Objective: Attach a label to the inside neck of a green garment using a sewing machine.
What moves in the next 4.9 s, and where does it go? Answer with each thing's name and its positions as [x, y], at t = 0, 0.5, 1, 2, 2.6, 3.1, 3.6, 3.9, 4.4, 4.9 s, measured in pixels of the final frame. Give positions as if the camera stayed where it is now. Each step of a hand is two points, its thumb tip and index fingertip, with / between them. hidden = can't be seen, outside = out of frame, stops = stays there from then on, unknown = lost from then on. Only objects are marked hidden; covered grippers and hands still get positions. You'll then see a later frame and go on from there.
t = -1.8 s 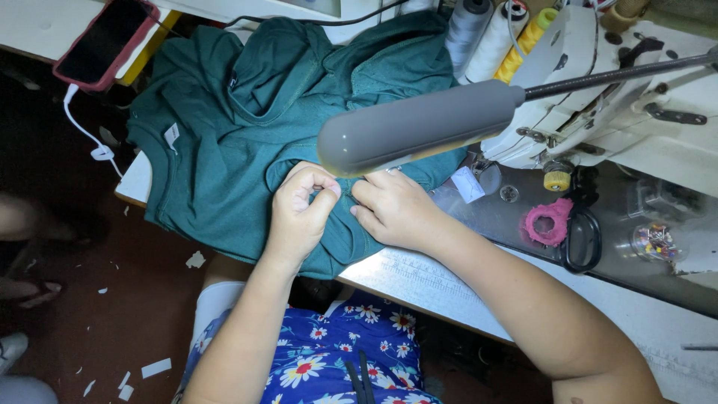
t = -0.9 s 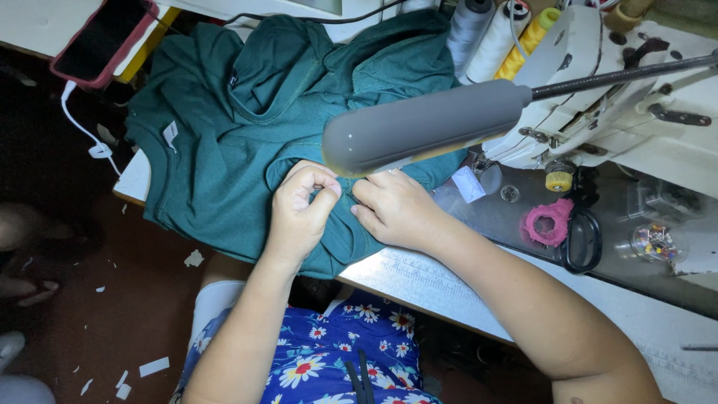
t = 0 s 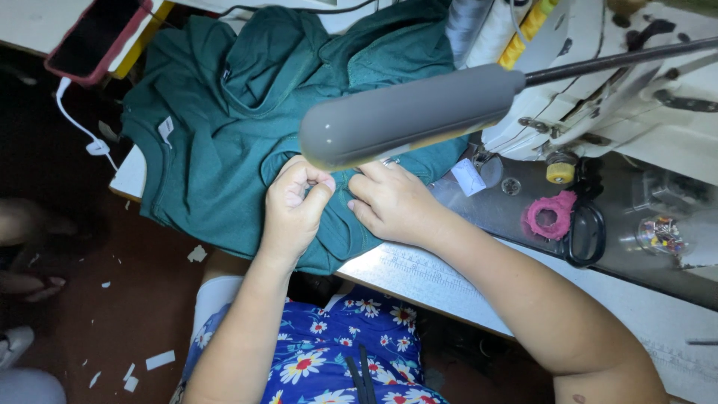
green T-shirt: [280, 129] [289, 121] [290, 128] [283, 131] [288, 131] [291, 135] [287, 134] [285, 135] [290, 139] [308, 142]
double-edge razor blade: hidden hidden hidden [361, 184] [365, 179] [371, 176] [363, 182] [359, 191] [365, 192] [377, 171]
left hand: [328, 181]/[331, 185] [330, 184]/[332, 188] [335, 187]/[339, 191] [330, 180]/[332, 177] [330, 189]/[332, 184] [340, 183]/[325, 185] [328, 192]/[329, 194] [327, 193]/[327, 197] [343, 186]/[324, 188] [337, 184]/[339, 188]
right hand: [354, 200]/[358, 199] [348, 203]/[365, 201] [354, 204]/[373, 205] [361, 189]/[380, 196] [360, 183]/[377, 191] [366, 182]/[381, 190] [359, 190]/[373, 198] [356, 196]/[372, 203] [360, 200]/[377, 206] [370, 178]/[371, 175]

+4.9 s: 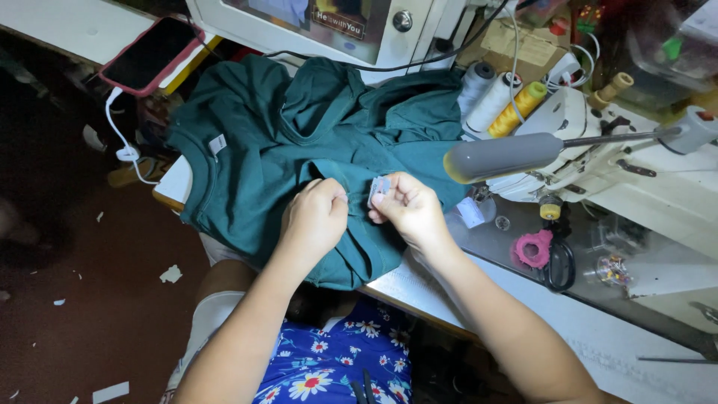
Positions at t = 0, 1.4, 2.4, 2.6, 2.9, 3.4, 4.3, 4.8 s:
double-edge razor blade: [379, 190] [375, 198] [371, 201] [377, 196] [381, 195] [377, 192] [364, 196] [360, 197]
left hand: [342, 198]/[342, 203] [351, 210]/[353, 212] [352, 207]/[353, 213] [348, 206]/[350, 211] [341, 204]/[343, 208] [351, 208]/[341, 207] [338, 204]/[340, 206] [338, 207]/[341, 211]
right hand: [373, 196]/[374, 193] [367, 200]/[379, 219] [364, 201]/[375, 217] [370, 198]/[379, 217] [378, 196]/[377, 211] [376, 194]/[378, 214] [363, 197]/[370, 214] [362, 201]/[367, 215]

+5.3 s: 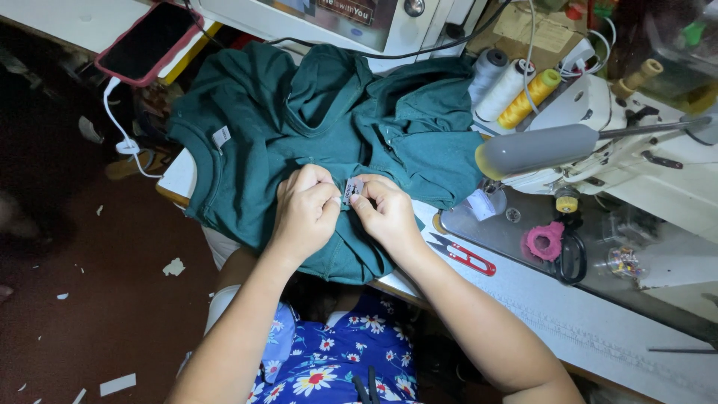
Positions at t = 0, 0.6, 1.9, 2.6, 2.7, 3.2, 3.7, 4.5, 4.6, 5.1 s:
double-edge razor blade: [353, 190] [354, 190] [355, 198] [372, 184] [366, 189] [355, 198] [352, 200] [365, 190] stops
left hand: [332, 198]/[334, 204] [331, 200]/[334, 206] [333, 200]/[338, 208] [338, 215]/[336, 215] [336, 214]/[336, 215] [333, 209]/[338, 209] [335, 209]/[339, 211] [331, 210]/[336, 212] [331, 208]/[334, 212] [329, 204]/[325, 209]
right hand: [354, 195]/[361, 208] [355, 195]/[363, 211] [357, 200]/[365, 214] [370, 188]/[369, 194] [363, 189]/[364, 200] [354, 203]/[362, 214] [353, 202]/[361, 216] [362, 192]/[370, 207] stops

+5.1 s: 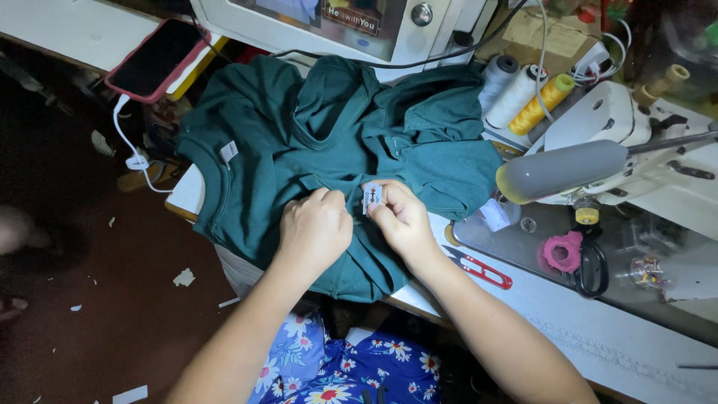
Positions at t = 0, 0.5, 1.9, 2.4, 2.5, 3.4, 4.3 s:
green T-shirt: [335, 164] [340, 163] [341, 163] [342, 161] [342, 161] [341, 164] [350, 177]
double-edge razor blade: [372, 198] [361, 204] [366, 199] [359, 201] [359, 201] [398, 183] [410, 204]
left hand: [338, 211]/[335, 216] [340, 216]/[342, 217] [340, 212]/[344, 212] [341, 211]/[345, 211] [341, 210]/[346, 210] [357, 204]/[363, 205] [395, 206]/[396, 205]
right hand: [372, 202]/[376, 215] [362, 208]/[369, 221] [369, 204]/[376, 218] [360, 206]/[370, 219] [360, 205]/[370, 218] [392, 184]/[393, 197] [408, 206]/[418, 219]

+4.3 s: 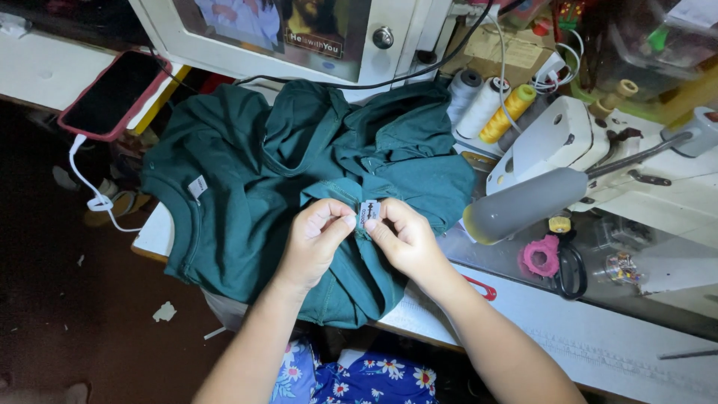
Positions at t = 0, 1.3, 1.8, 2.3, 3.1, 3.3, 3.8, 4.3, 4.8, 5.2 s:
left hand: [354, 218]/[355, 217] [355, 224]/[359, 227] [355, 224]/[359, 227] [354, 220]/[354, 219] [347, 220]/[343, 199] [354, 227]/[352, 200] [354, 226]/[353, 197] [360, 229]/[365, 206] [358, 235]/[363, 199] [358, 238]/[362, 197]

